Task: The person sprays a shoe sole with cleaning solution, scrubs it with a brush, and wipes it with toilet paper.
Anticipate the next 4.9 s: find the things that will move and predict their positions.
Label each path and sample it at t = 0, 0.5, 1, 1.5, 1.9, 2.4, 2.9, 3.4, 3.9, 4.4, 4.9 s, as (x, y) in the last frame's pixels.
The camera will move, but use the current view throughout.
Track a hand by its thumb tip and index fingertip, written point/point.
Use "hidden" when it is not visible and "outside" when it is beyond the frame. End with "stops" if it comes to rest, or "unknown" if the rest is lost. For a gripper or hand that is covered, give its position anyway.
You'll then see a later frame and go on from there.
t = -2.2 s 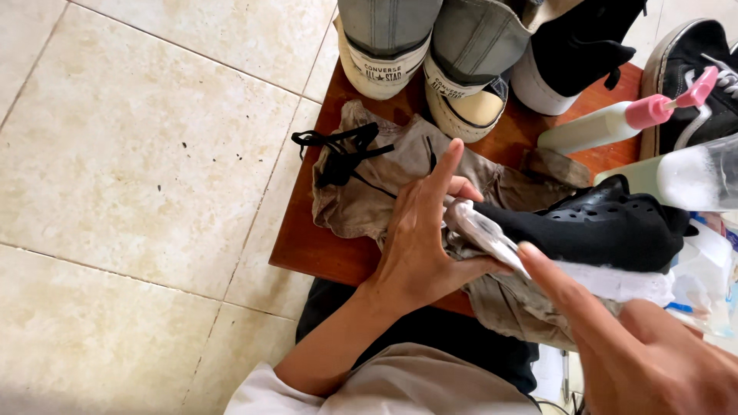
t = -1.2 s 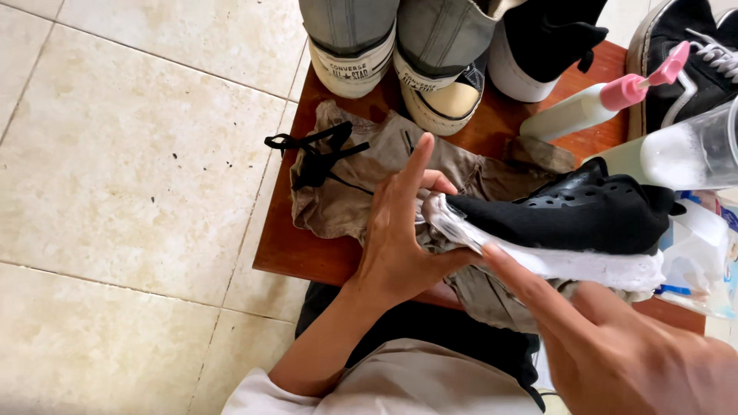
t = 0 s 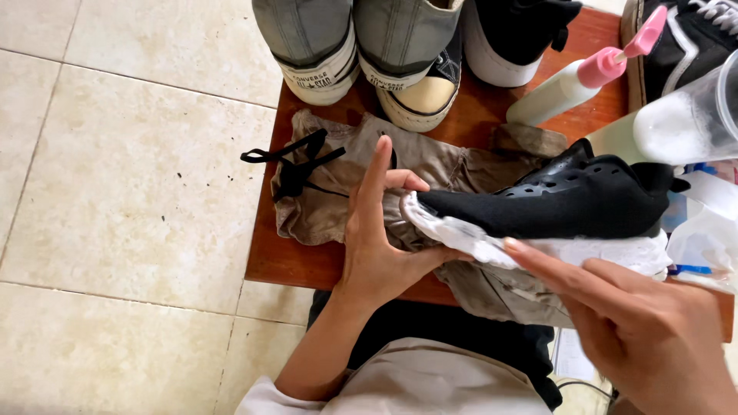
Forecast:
clear plastic toothbrush: (505, 247) (517, 257) (516, 264) (489, 251) (440, 234) (457, 251) (466, 260) (478, 248) (494, 257) (500, 257) (501, 267)
left hand: (470, 248)/(380, 143) (467, 249)/(377, 147) (465, 244)/(376, 146) (464, 246)/(380, 150) (459, 241)/(379, 153) (459, 245)/(376, 149) (459, 242)/(377, 147) stops
right hand: (584, 276)/(520, 236) (576, 289)/(532, 252) (572, 292)/(529, 261) (571, 285)/(503, 242) (529, 267)/(459, 229) (534, 287)/(479, 248) (538, 288)/(484, 256) (556, 283)/(489, 240) (563, 291)/(513, 247) (561, 294)/(519, 257) (566, 302)/(528, 266)

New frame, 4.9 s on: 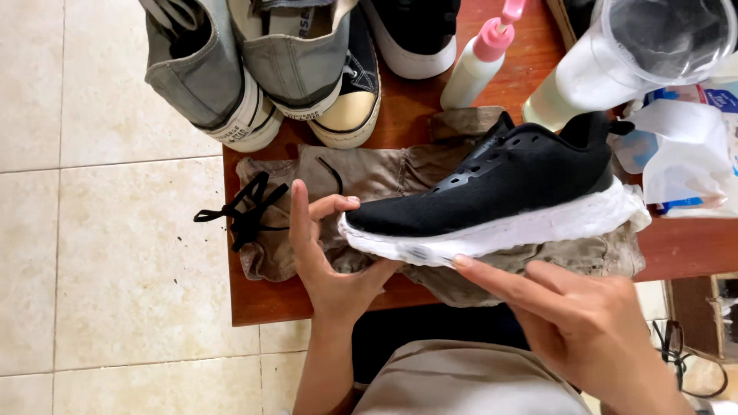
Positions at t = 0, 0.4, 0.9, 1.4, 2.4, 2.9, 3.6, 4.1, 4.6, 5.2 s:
clear plastic toothbrush: (454, 262) (538, 264) (573, 260) (523, 270) (623, 243) (624, 238) (635, 220) (632, 224) (637, 229) (575, 275)
left hand: (405, 246)/(295, 183) (403, 248)/(294, 184) (402, 248)/(290, 184) (403, 247)/(288, 186) (555, 347)/(545, 334) (533, 305)/(536, 291) (526, 301)/(535, 289) (493, 300)/(508, 288) (513, 290)/(493, 267) (507, 291)/(493, 275)
right hand: (530, 281)/(475, 257) (560, 306)/(541, 275) (575, 304)/(567, 273) (571, 308)/(560, 271) (636, 287)/(638, 253) (642, 279)/(632, 245) (651, 255)/(636, 223) (646, 266)/(633, 232) (654, 268)/(642, 237) (572, 295)/(566, 282)

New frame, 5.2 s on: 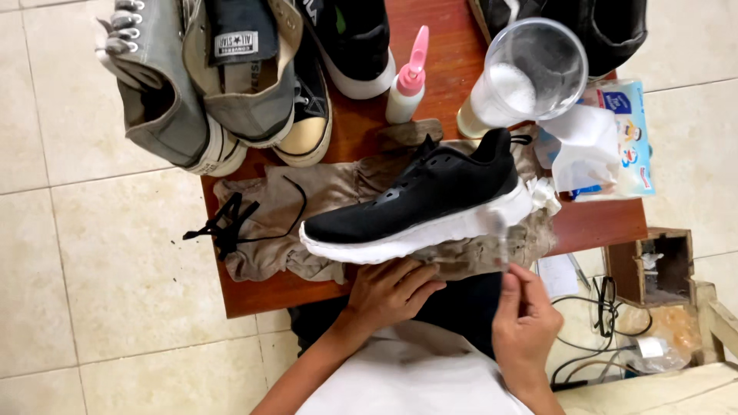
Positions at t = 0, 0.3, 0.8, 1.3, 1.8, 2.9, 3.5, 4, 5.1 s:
clear plastic toothbrush: (504, 261) (483, 268) (476, 265) (464, 268) (448, 282) (353, 290) (319, 274) (315, 268) (310, 265)
left hand: (447, 279)/(436, 267) (441, 271)/(434, 265) (434, 268)/(432, 267) (425, 268)/(428, 268) (425, 274)/(426, 269) (344, 305)/(344, 292) (308, 284)/(314, 274) (301, 277)/(314, 281) (304, 277)/(317, 276)
right hand: (500, 277)/(498, 266) (484, 280)/(473, 285) (467, 280)/(455, 286) (456, 282)/(442, 288) (442, 298)/(430, 307) (470, 242)/(408, 223) (462, 236)/(403, 227) (461, 234)/(406, 227) (468, 239)/(409, 230)

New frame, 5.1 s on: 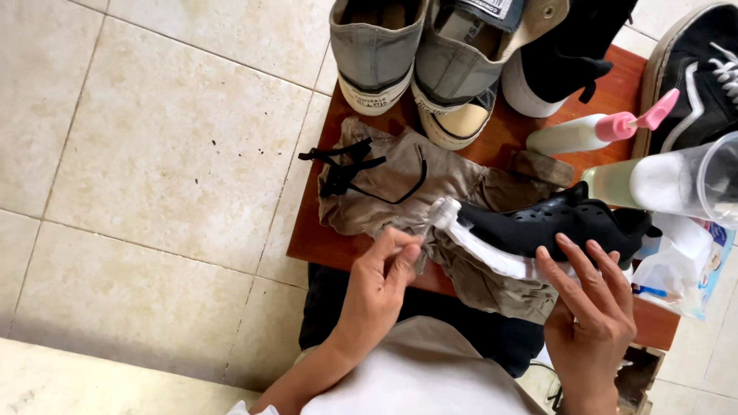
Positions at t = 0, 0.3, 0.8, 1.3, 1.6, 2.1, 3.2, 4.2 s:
clear plastic toothbrush: (419, 241) (408, 240) (390, 232) (415, 260) (467, 295) (598, 308) (716, 169) (716, 169)
crumpled white tissue: (628, 280) (628, 280) (628, 280) (628, 280) (628, 280) (628, 280) (630, 278) (610, 257)
left hand: (417, 251)/(422, 255) (409, 249)/(412, 253) (405, 242)/(410, 250) (430, 275)/(435, 271) (493, 314)/(492, 313) (705, 332)/(675, 320) (702, 331)/(713, 325) (575, 247)/(642, 226)
right hand: (586, 289)/(540, 256) (585, 299)/(540, 254) (593, 292)/(544, 254) (593, 286)/(557, 251) (609, 296)/(595, 270) (611, 347)/(628, 351) (621, 287)/(637, 278) (613, 263)/(602, 247)

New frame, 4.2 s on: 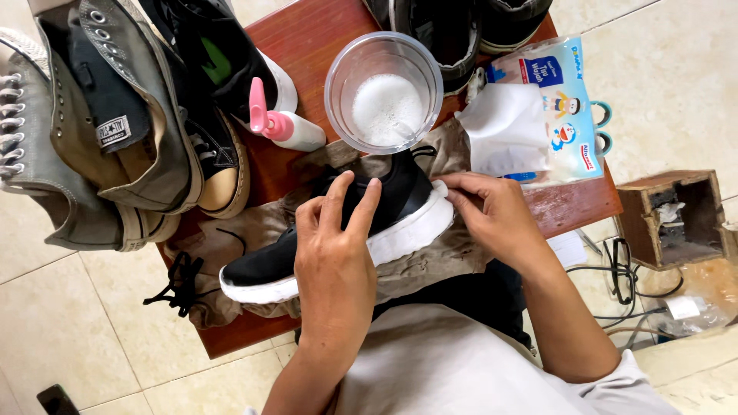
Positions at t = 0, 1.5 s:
crumpled white tissue: (442, 189) (453, 214)
left hand: (335, 244)/(373, 183) (336, 249)/(369, 198)
right hand: (447, 194)/(431, 184) (472, 211)/(482, 196)

